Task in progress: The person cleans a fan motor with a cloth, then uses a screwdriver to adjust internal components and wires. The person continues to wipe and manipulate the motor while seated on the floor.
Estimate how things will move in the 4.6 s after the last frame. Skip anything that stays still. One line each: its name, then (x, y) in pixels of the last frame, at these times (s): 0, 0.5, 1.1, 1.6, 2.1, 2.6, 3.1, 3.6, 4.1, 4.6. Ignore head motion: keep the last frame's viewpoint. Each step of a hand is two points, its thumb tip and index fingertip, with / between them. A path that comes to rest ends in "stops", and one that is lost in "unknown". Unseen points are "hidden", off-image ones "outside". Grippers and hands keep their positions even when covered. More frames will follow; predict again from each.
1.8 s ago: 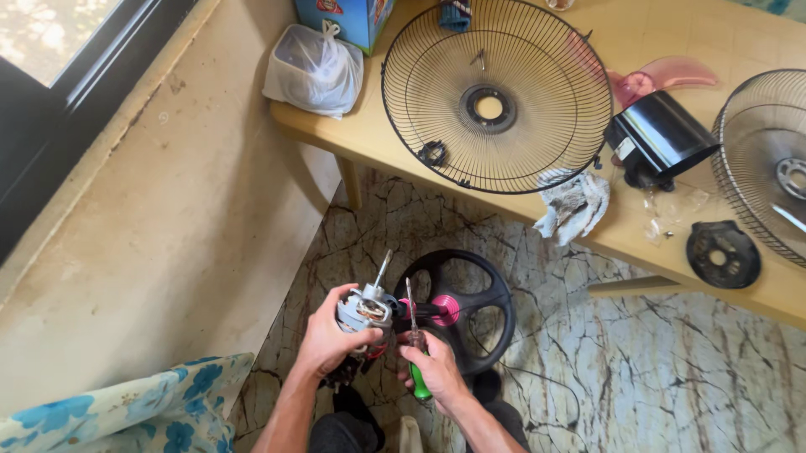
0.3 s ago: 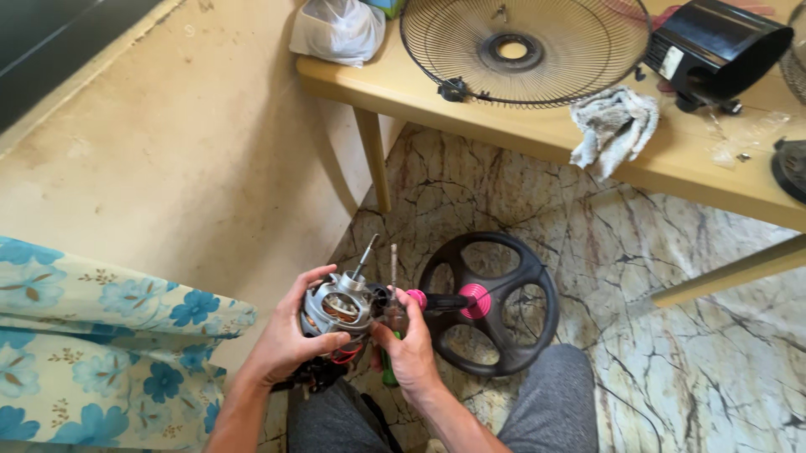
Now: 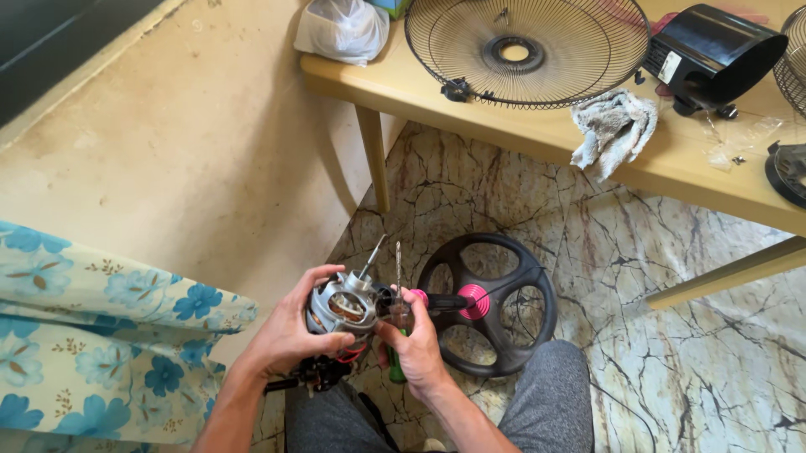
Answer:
stand fan with exposed motor: (343, 311) (323, 307) (327, 315) (347, 294) (363, 296) (374, 296) (350, 312) (360, 299) (407, 278) (456, 267)
green-handled screwdriver: (399, 322) (386, 324) (390, 318) (401, 299) (415, 298) (423, 296) (405, 309) (412, 304) (480, 369) (502, 385)
left hand: (349, 343)/(342, 271) (325, 326)/(317, 279) (329, 315)/(325, 294) (322, 282)/(350, 284) (343, 291)/(353, 280) (353, 292)/(360, 278) (322, 308)/(337, 304) (333, 297)/(345, 291) (394, 272)/(386, 265) (452, 256)/(430, 248)
right hand: (375, 323)/(387, 292) (362, 328)/(373, 294) (361, 319)/(381, 302) (378, 300)/(389, 288) (396, 301)/(400, 283) (408, 293)/(403, 277) (384, 309)/(383, 289) (402, 308)/(404, 284) (475, 393)/(486, 347) (505, 407)/(507, 369)

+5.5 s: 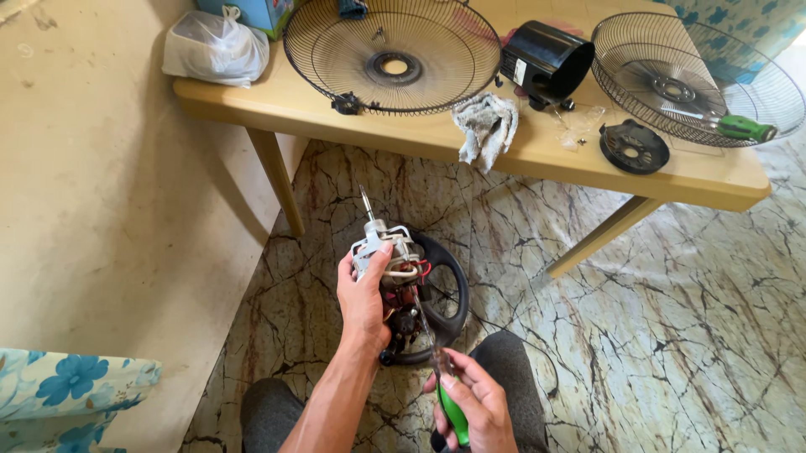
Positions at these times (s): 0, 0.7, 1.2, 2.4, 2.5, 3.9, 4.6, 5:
right hand: (448, 377)/(439, 349) (444, 377)/(431, 359) (447, 371)/(433, 355) (452, 378)/(438, 363) (451, 376)/(437, 360) (444, 385)/(425, 369) stops

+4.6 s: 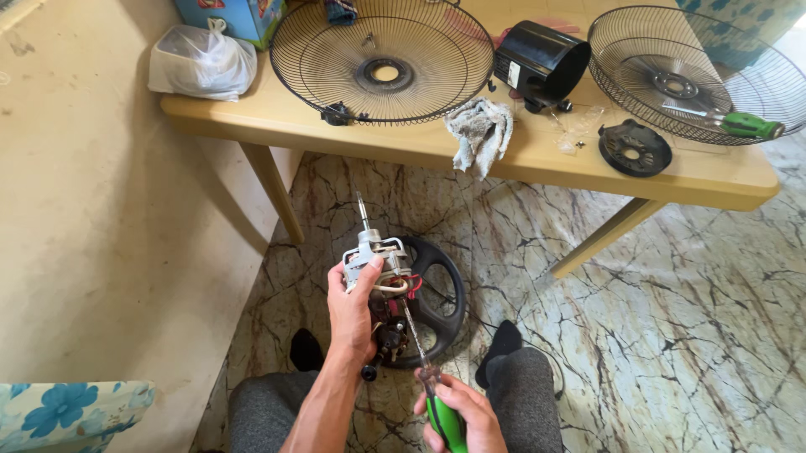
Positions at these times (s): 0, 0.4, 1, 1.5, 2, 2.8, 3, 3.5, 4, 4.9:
stand fan with exposed motor: (379, 268) (381, 267) (391, 257) (387, 268) (379, 288) (375, 298) (375, 300) (370, 309) (364, 320) (346, 334)
green-handled screwdriver: (428, 376) (430, 371) (443, 365) (447, 378) (426, 385) (425, 395) (426, 391) (428, 386) (430, 390) (418, 400)
left hand: (374, 261)/(362, 258) (377, 258)/(367, 257) (385, 248)/(377, 249) (380, 255)/(373, 252) (372, 284)/(364, 275) (368, 294)/(361, 281) (368, 296)/(362, 284) (360, 305)/(357, 292) (356, 319)/(352, 299) (335, 334)/(338, 306)
right hand: (445, 389)/(422, 376) (434, 387)/(422, 378) (441, 378)/(434, 375) (450, 396)/(443, 392) (409, 404)/(415, 357) (412, 412)/(409, 368) (413, 407)/(411, 369) (421, 396)/(416, 372) (420, 401)/(419, 375) (408, 418)/(407, 396)

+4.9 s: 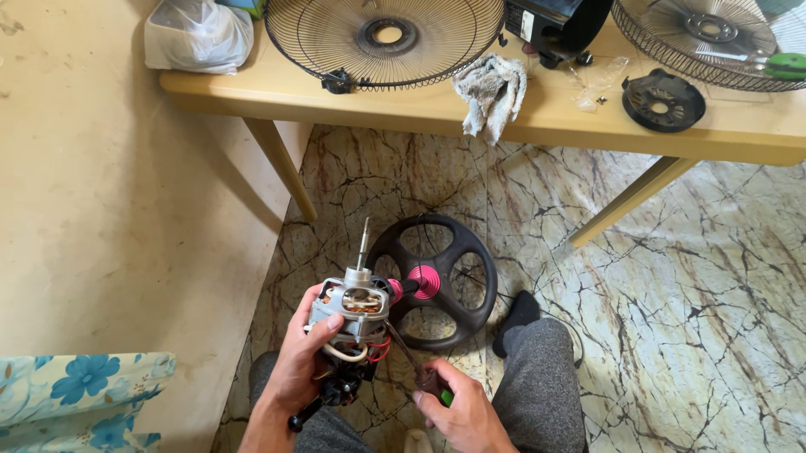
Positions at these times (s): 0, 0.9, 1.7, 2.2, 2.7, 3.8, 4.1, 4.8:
stand fan with exposed motor: (350, 315) (332, 326) (321, 326) (319, 325) (347, 304) (393, 286) (404, 294) (452, 282)
green-handled screwdriver: (427, 379) (415, 371) (426, 335) (424, 343) (449, 343) (440, 338) (454, 348) (493, 342)
left hand: (337, 316)/(341, 286) (312, 333)/(325, 296) (296, 328)/(315, 293) (292, 323)/(313, 294) (321, 297)/(341, 287) (378, 264)/(389, 270) (386, 270)/(403, 269) (386, 286)/(401, 272)
right hand: (417, 396)/(416, 375) (408, 393)/(403, 366) (439, 363)/(442, 331) (448, 358)/(461, 319) (473, 331)/(478, 295) (420, 322)/(419, 292) (433, 330)/(436, 293) (479, 317)/(477, 292)

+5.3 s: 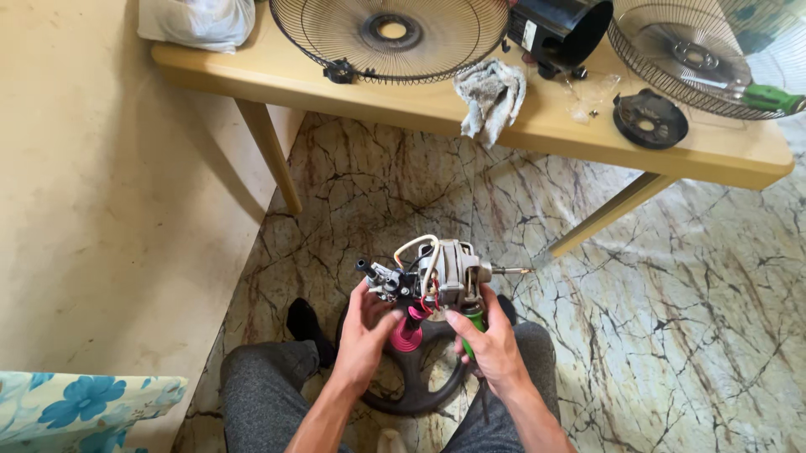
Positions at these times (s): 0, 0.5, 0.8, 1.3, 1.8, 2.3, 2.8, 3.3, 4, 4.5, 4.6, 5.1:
stand fan with exposed motor: (443, 274) (455, 270) (452, 270) (406, 256) (349, 232) (327, 209) (318, 197) (312, 172) (340, 244) (405, 283) (416, 292) (415, 292)
green-handled screwdriver: (471, 335) (458, 329) (461, 323) (434, 311) (379, 269) (381, 224) (366, 206) (368, 203) (381, 277) (442, 319) (451, 329) (461, 320)
left hand: (397, 317)/(377, 279) (401, 297)/(403, 280) (399, 297)/(396, 283) (362, 301)/(349, 288) (308, 275)/(297, 259) (297, 255)/(290, 247) (315, 245)/(281, 231) (305, 223)/(267, 208) (329, 281)/(295, 264) (367, 324)/(344, 288) (369, 318)/(352, 290) (371, 311)/(366, 296)
right hand: (448, 314)/(466, 281) (440, 318)/(475, 295) (445, 312)/(474, 279) (407, 299)/(427, 257) (345, 273)/(360, 244) (342, 230)/(356, 222) (330, 215)/(345, 208) (325, 188)/(344, 190) (337, 284)/(366, 259) (405, 322)/(428, 296) (415, 332)/(435, 299) (439, 322)/(458, 274)

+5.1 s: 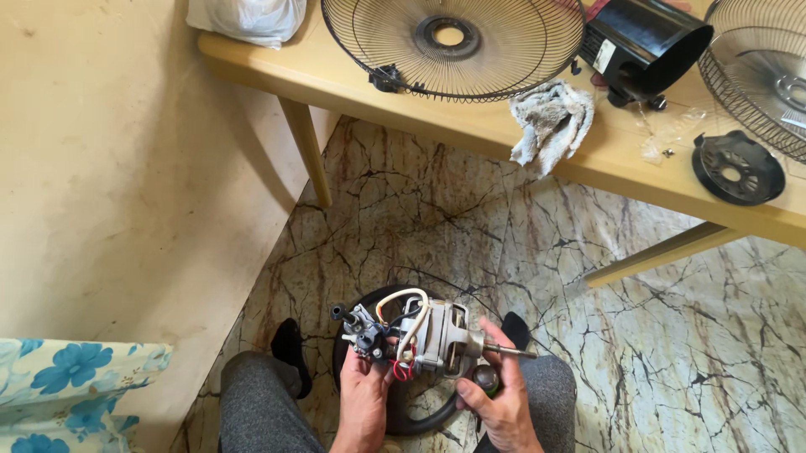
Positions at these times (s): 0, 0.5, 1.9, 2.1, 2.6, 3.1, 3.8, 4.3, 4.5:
stand fan with exposed motor: (435, 336) (435, 338) (429, 337) (437, 336) (443, 330) (446, 330) (442, 323) stops
green-handled screwdriver: (484, 380) (481, 388) (465, 391) (474, 392) (474, 396) (478, 400) (478, 390) (496, 420) (480, 425)
left hand: (385, 350)/(381, 331) (395, 353)/(383, 320) (378, 334)/(385, 318) (388, 320)/(386, 313) (397, 315)/(397, 303) (400, 318)/(401, 294) (412, 314)/(410, 295) (409, 313)/(406, 310) (406, 314)/(408, 304)
right hand: (458, 381)/(484, 323) (456, 391)/(480, 343) (436, 393)/(465, 349) (444, 388)/(474, 346) (446, 390)/(479, 352) (451, 392)/(477, 359) (454, 381)/(465, 354) (483, 403)/(483, 400) (463, 414)/(461, 405)

